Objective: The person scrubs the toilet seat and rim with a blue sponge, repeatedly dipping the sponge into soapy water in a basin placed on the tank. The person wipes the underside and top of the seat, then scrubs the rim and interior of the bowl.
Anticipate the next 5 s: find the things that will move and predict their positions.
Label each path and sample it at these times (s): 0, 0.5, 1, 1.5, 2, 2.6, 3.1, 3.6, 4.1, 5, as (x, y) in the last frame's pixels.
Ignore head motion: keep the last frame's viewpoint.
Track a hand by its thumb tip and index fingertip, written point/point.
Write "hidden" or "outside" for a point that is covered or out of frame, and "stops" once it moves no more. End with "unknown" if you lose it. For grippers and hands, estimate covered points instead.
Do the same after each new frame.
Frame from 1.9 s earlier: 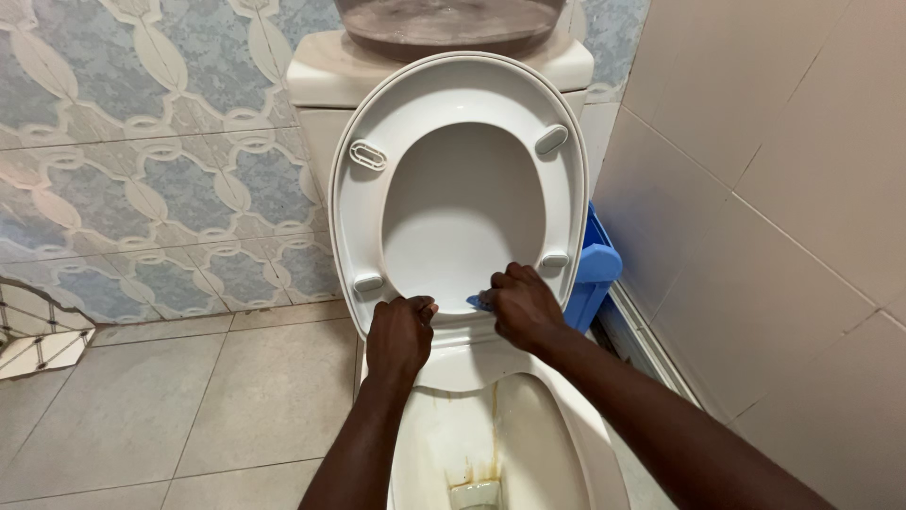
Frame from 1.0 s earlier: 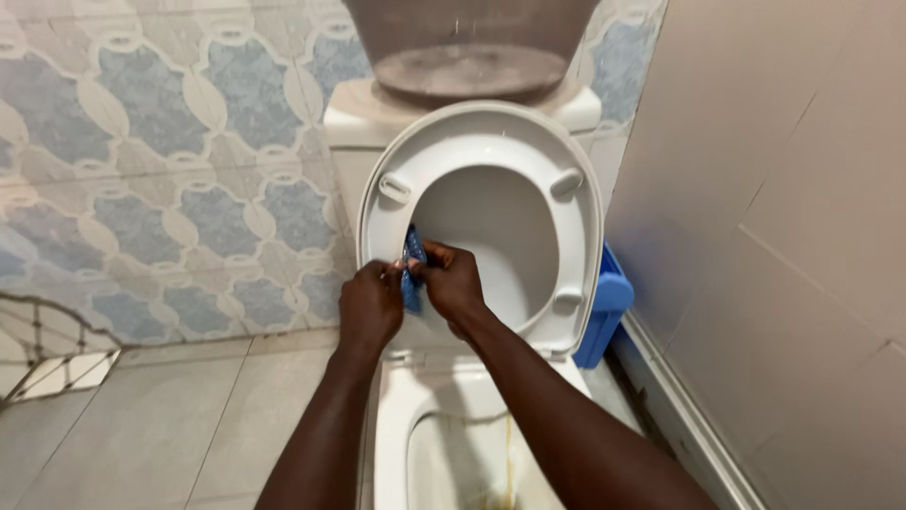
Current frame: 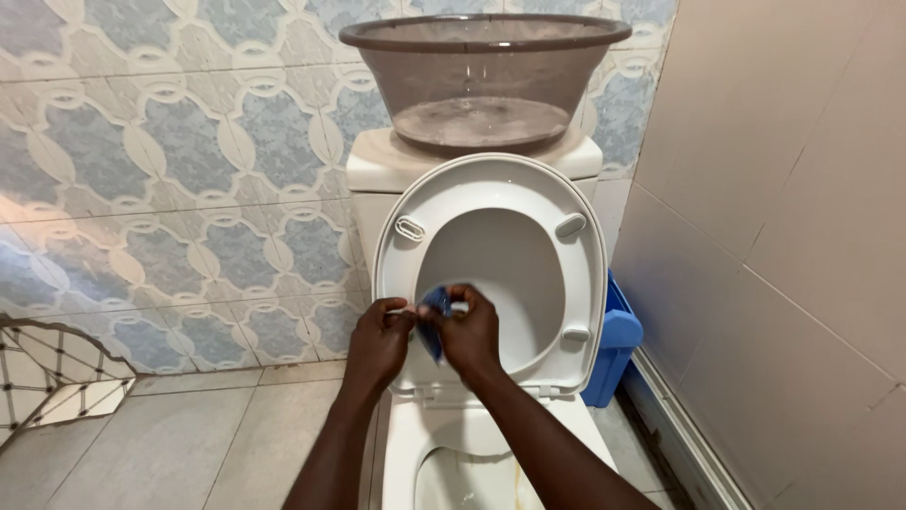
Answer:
blue scouring sponge: (432, 319) (413, 245) (526, 204) (541, 319) (564, 309) (575, 190) outside outside outside outside
translucent brown plastic basin: (483, 79) (483, 79) (483, 79) (483, 79) (483, 79) (483, 79) (483, 79) (483, 79) (483, 79) outside
left hand: (411, 312)/(404, 303) (418, 254)/(408, 246) (531, 216)/(525, 192) (553, 349)/(562, 334) (544, 315)/(555, 289) (546, 164)/(540, 174) outside outside outside (388, 52)/(352, 62)
right hand: (424, 312)/(437, 300) (431, 262)/(419, 236) (586, 225)/(580, 213) (591, 313)/(587, 303) (578, 292)/(568, 300) (562, 187)/(556, 213) (613, 14)/(608, 68) outside outside (576, 37)/(614, 59)

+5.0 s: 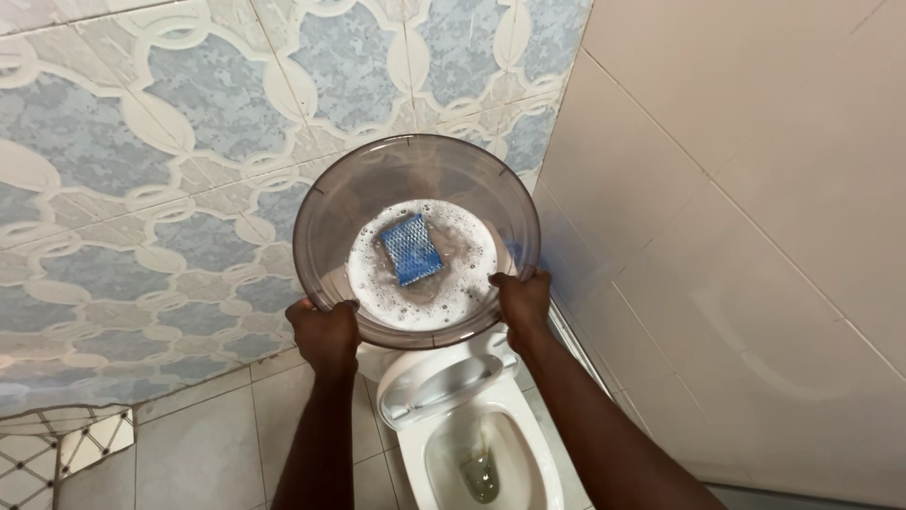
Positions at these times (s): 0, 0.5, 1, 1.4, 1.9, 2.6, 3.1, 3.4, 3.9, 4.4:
translucent brown plastic basin: (418, 241) (416, 244) (406, 341) (415, 481) outside outside outside outside outside outside
left hand: (352, 306)/(318, 305) (358, 327)/(330, 334) (351, 465)/(318, 493) outside outside outside outside outside outside outside
right hand: (493, 277)/(520, 272) (502, 300)/(519, 291) (527, 381)/(542, 369) outside/(577, 502) outside outside outside outside outside outside

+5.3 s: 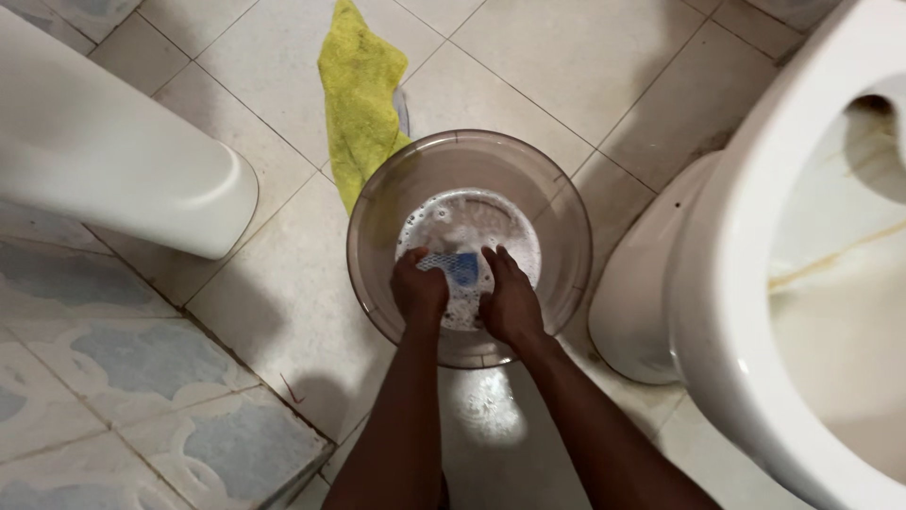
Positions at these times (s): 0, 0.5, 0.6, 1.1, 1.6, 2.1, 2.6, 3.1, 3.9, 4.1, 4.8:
blue scouring sponge: (452, 268) (458, 234) (455, 235) (455, 236) (466, 203) (829, 69) (740, 177) (777, 159) (895, 102) outside outside
left hand: (430, 273)/(422, 251) (466, 275)/(465, 238) (471, 284)/(464, 245) (469, 270)/(450, 244) (438, 201)/(467, 205) (650, 131)/(663, 112) (682, 165)/(689, 153) (824, 104)/(832, 63) (786, 198)/(855, 105) (813, 179)/(870, 95) (869, 101)/(861, 105)
right hand: (488, 302)/(488, 251) (485, 294)/(483, 252) (487, 278)/(486, 236) (509, 279)/(512, 261) (475, 195)/(478, 185) (829, 69)/(882, 14) (686, 199)/(784, 184) (660, 199)/(731, 136) outside outside outside

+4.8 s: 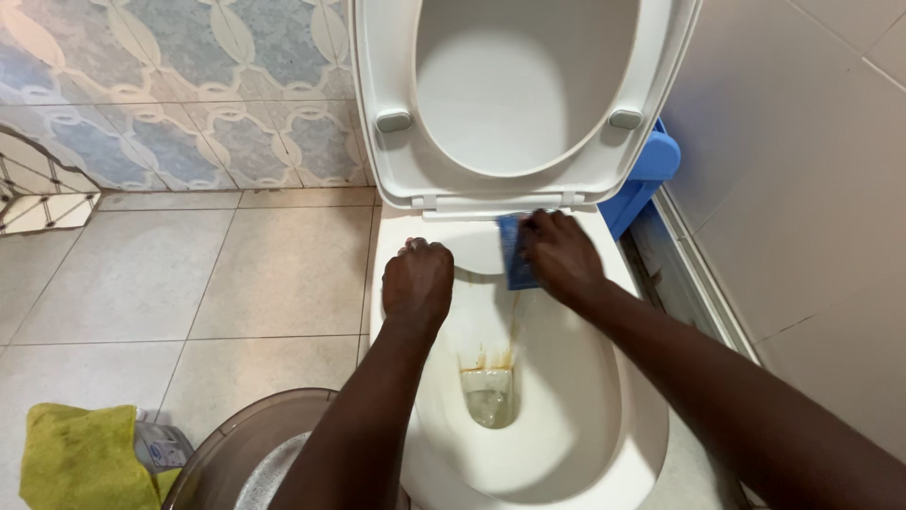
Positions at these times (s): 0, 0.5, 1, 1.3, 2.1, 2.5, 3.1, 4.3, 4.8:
blue scouring sponge: (518, 251) (576, 276) (573, 228) (556, 237) (557, 239) (556, 224) (585, 273) (611, 268) (613, 315)
left hand: (424, 262)/(425, 265) (423, 262)/(421, 255) (424, 253)/(424, 258) (427, 257)/(427, 253) (552, 249)/(547, 227) (533, 260)/(543, 214) (532, 260)/(540, 224) (608, 288)/(609, 273) (609, 346)/(607, 326)
right hand: (530, 257)/(520, 232) (574, 280)/(587, 254) (585, 202)/(586, 213) (568, 225)/(570, 207) (558, 244)/(578, 215) (549, 215)/(580, 207) (568, 305)/(620, 267) (577, 310)/(619, 287) (577, 357)/(615, 331)

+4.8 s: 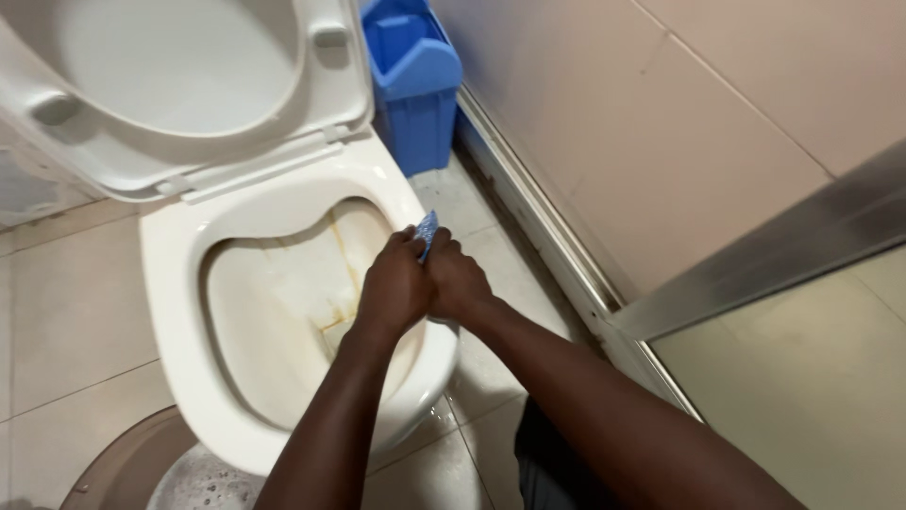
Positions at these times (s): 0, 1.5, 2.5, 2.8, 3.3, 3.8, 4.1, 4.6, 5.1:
blue scouring sponge: (428, 234) (440, 260) (428, 372) (408, 415) (421, 420) (281, 464) (372, 445) (249, 439) (244, 441)
left hand: (426, 265)/(425, 246) (483, 323)/(442, 259) (411, 398)/(411, 370) (384, 438)/(394, 382) (396, 455)/(401, 412) (261, 483)/(283, 447) (345, 492)/(353, 445) (230, 464)/(248, 418) (263, 473)/(251, 447)
right hand: (411, 284)/(441, 246) (457, 357)/(440, 238) (418, 367)/(405, 337) (408, 405)/(397, 368) (435, 434)/(418, 398) (301, 502)/(310, 441) (389, 480)/(380, 427) (248, 492)/(272, 426) (279, 488)/(286, 445)

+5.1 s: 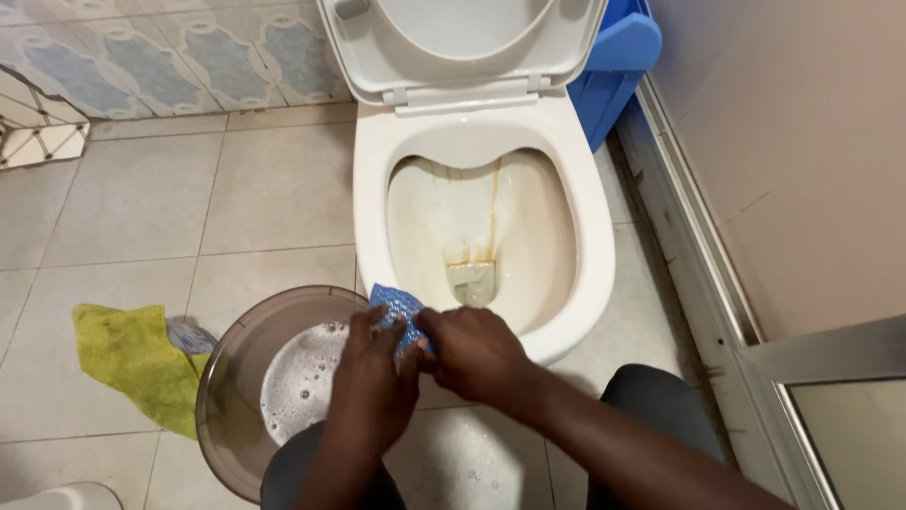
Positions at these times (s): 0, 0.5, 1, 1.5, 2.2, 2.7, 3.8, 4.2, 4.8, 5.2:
blue scouring sponge: (401, 315) (370, 259) (382, 298) (371, 191) (373, 214) (367, 203) (397, 140) (399, 151) (388, 132) (390, 128)
left hand: (412, 344)/(404, 322) (378, 271)/(361, 258) (390, 315)/(379, 296) (373, 200)/(368, 197) (375, 225)/(370, 237) (372, 226)/(365, 213) (376, 142)/(378, 112) (385, 159)/(381, 128) (390, 140)/(381, 115) (384, 134)/(376, 117)
right hand: (420, 361)/(427, 332) (370, 300)/(386, 249) (400, 341)/(393, 314) (374, 234)/(371, 211) (368, 312)/(388, 211) (363, 310)/(383, 202) (525, 167)/(541, 128) (450, 160)/(432, 134) (406, 166)/(394, 141) (399, 152)/(388, 128)

